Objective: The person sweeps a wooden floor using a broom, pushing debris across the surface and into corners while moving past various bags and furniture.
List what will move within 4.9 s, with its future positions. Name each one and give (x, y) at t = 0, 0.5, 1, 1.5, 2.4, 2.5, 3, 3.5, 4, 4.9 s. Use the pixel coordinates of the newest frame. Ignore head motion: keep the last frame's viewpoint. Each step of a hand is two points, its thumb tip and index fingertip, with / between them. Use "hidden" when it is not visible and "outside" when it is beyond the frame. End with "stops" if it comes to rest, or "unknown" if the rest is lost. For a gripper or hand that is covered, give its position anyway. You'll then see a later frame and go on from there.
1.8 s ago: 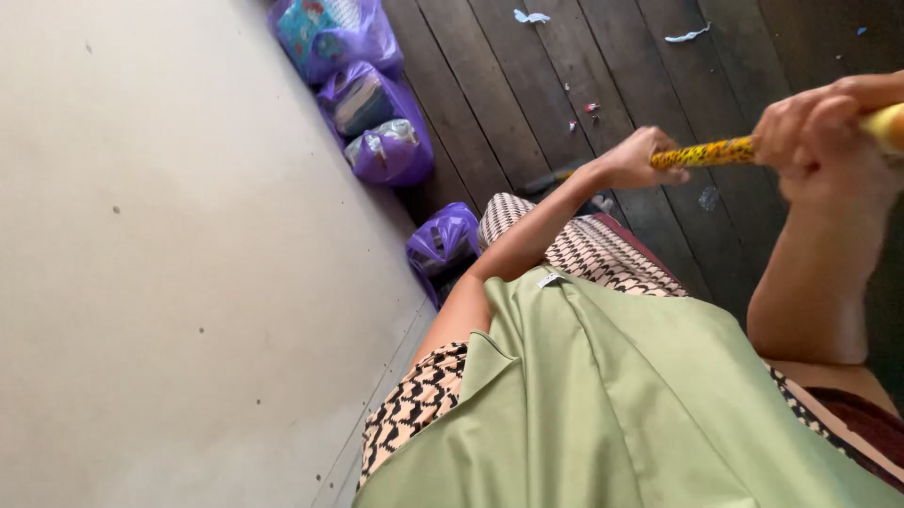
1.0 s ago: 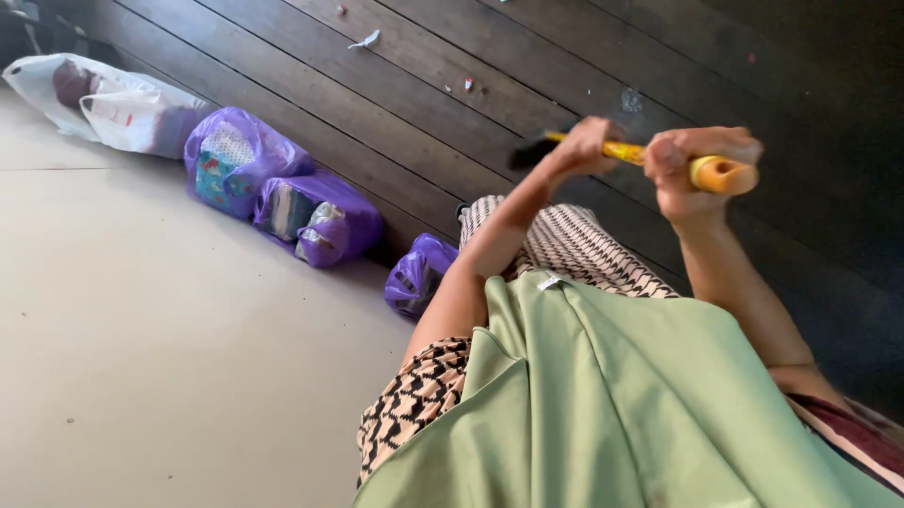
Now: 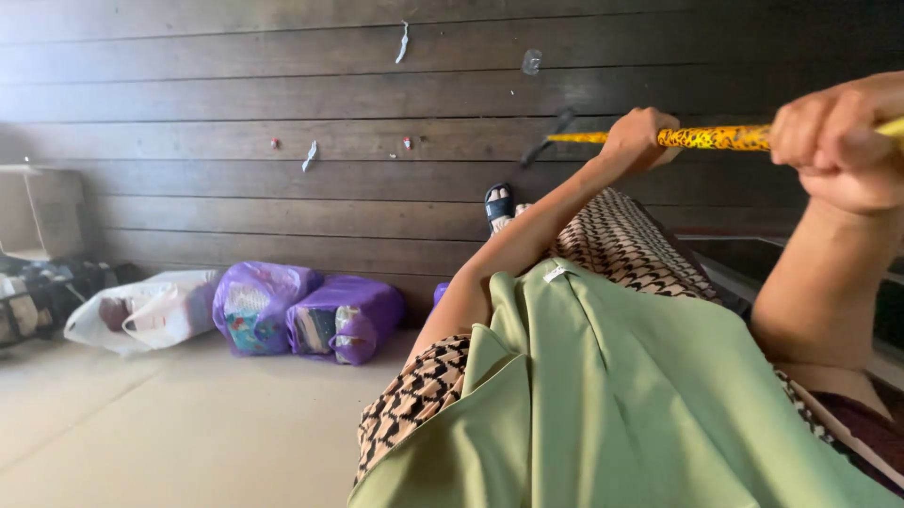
broom with yellow patterned handle: (675, 137) (700, 152) (784, 190) (847, 187) outside outside outside outside outside outside
left hand: (678, 145)/(671, 140) (683, 154)/(694, 139) (750, 195)/(766, 183) (822, 184)/(819, 182) (872, 118)/(872, 115) outside/(894, 121) outside outside outside outside
right hand: (833, 136)/(838, 165) (893, 209)/(864, 238) (861, 221)/(886, 242) (894, 208)/outside outside outside outside outside outside outside

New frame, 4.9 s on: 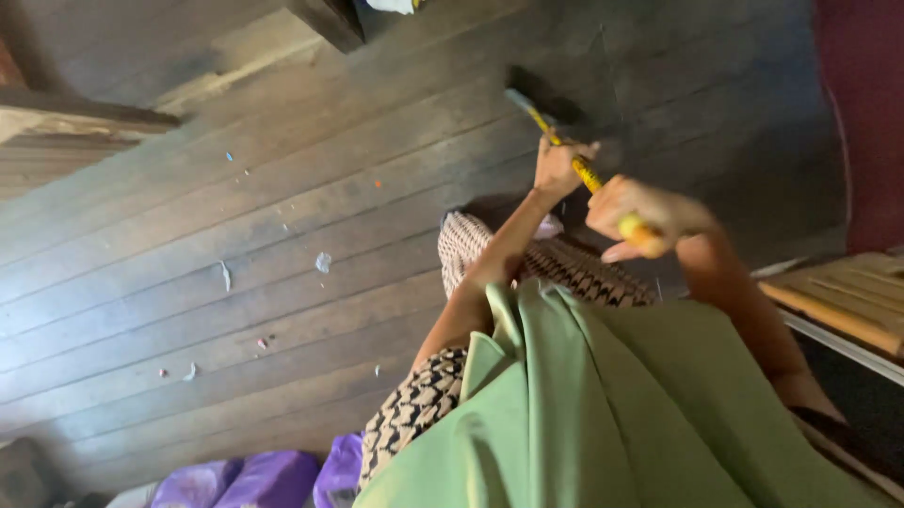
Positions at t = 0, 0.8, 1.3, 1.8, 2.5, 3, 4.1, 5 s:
broom with yellow patterned handle: (583, 171) (650, 121) (567, 121) (530, 25) outside outside outside (373, 25)
left hand: (596, 149)/(591, 158) (640, 118)/(627, 118) (574, 120)/(573, 105) (559, 10)/(550, 27) outside outside outside (409, 40)/(391, 27)
right hand: (606, 264)/(634, 229) (837, 166)/(851, 148) (617, 162)/(647, 147) (538, 86)/(565, 56) outside outside outside outside

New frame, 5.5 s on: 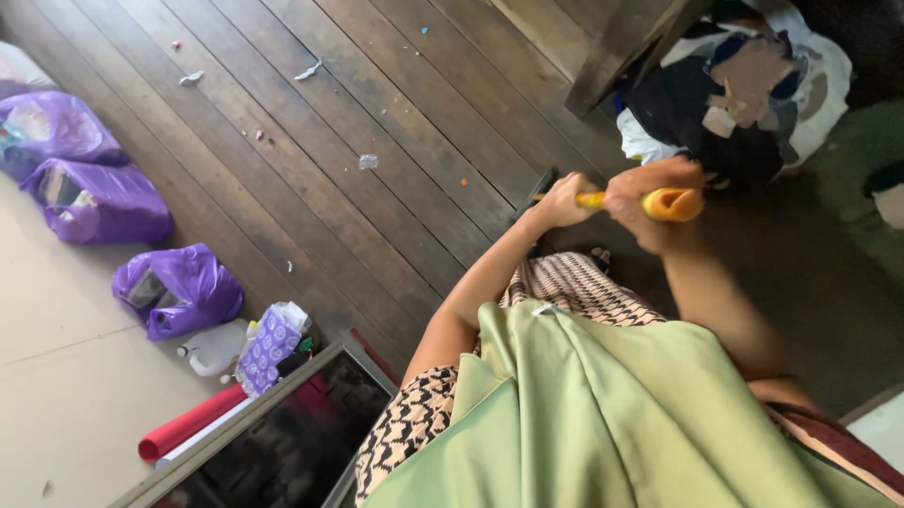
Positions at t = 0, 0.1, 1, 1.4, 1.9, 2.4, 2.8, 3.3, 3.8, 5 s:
broom with yellow patterned handle: (589, 200) (576, 202) (522, 179) (482, 178) (531, 118) (542, 33) (416, 45) (416, 6) outside outside
left hand: (604, 202)/(598, 187) (583, 201)/(579, 190) (541, 169)/(531, 175) (497, 157)/(493, 169) (543, 120)/(539, 121) (557, 58)/(556, 45) (444, 44)/(440, 61) (448, 14)/(448, 33) outside outside
right hand: (619, 199)/(628, 200) (603, 196)/(611, 206) (554, 179)/(569, 196) (497, 165)/(511, 187) (543, 69)/(572, 91) outside outside/(447, 8) outside outside outside

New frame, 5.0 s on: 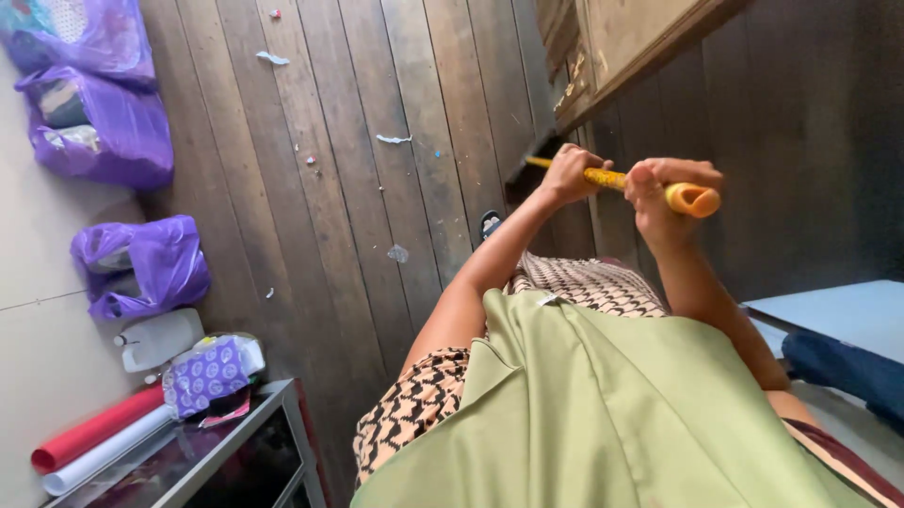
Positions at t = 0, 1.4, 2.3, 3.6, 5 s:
broom with yellow patterned handle: (599, 176) (497, 153) (460, 158) (354, 245) (253, 309)
left hand: (609, 169)/(602, 169) (489, 152)/(490, 158) (462, 127)/(466, 132) (369, 213)/(365, 212) (280, 267)/(278, 266)
right hand: (644, 176)/(651, 178) (525, 56)/(552, 61) (475, 151)/(502, 138) (312, 257)/(333, 247) (197, 344)/(208, 335)

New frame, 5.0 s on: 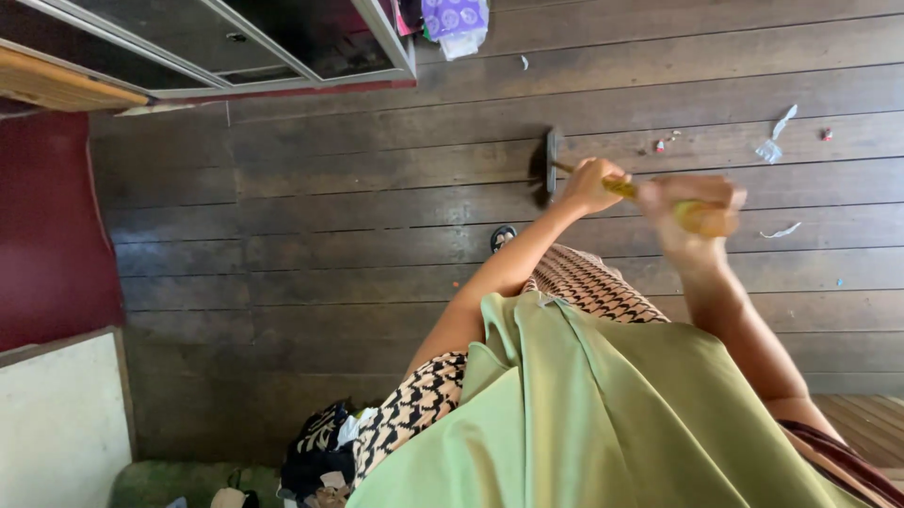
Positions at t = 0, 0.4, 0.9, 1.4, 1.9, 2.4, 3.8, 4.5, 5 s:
broom with yellow patterned handle: (616, 186) (557, 132) (715, 41) outside outside (851, 23) (803, 29) (811, 12) (864, 27)
left hand: (626, 189)/(625, 183) (550, 137)/(549, 140) (697, 69)/(697, 77) (665, 27)/(667, 26) (732, 13)/(725, 14) (807, 78)/(794, 80) (767, 80)/(742, 85) (768, 63)/(747, 70) (824, 101)/(791, 108)
right hand: (652, 186)/(656, 197) (644, 119)/(645, 137) outside/(831, 5) outside outside outside outside outside outside

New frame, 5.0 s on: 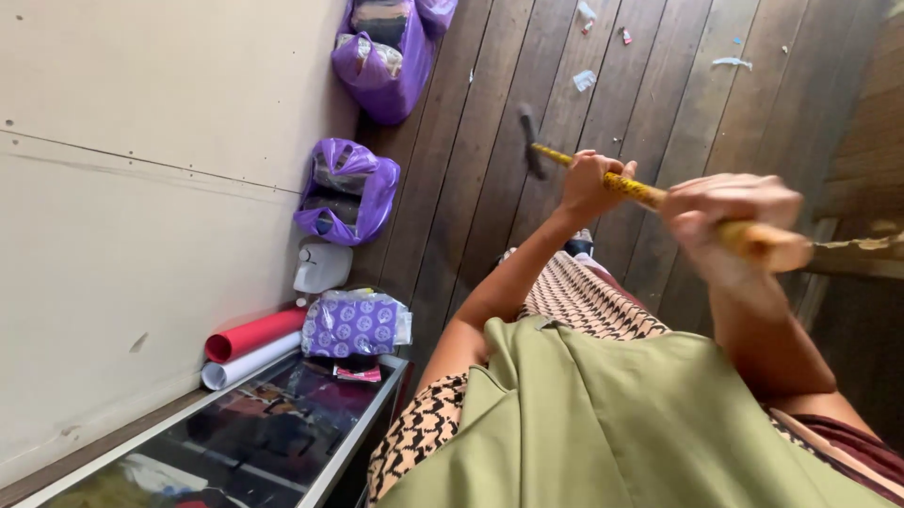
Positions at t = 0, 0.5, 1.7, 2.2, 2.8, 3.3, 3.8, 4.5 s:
broom with yellow patterned handle: (619, 185) (622, 210) (600, 218) (541, 179) (547, 148) (567, 127) (543, 133) (606, 173)
left hand: (636, 166)/(624, 179) (634, 188)/(625, 195) (596, 202)/(587, 209) (539, 175)/(533, 182) (557, 147)/(545, 158) (587, 127)/(573, 137) (544, 137)/(537, 142) (610, 187)/(605, 188)
right hand: (690, 216)/(691, 234) (637, 235)/(655, 247) (660, 209)/(668, 237) (620, 147)/(622, 189) (643, 143)/(623, 162) (604, 132)/(594, 148) (594, 115)/(580, 132) (703, 154)/(697, 175)

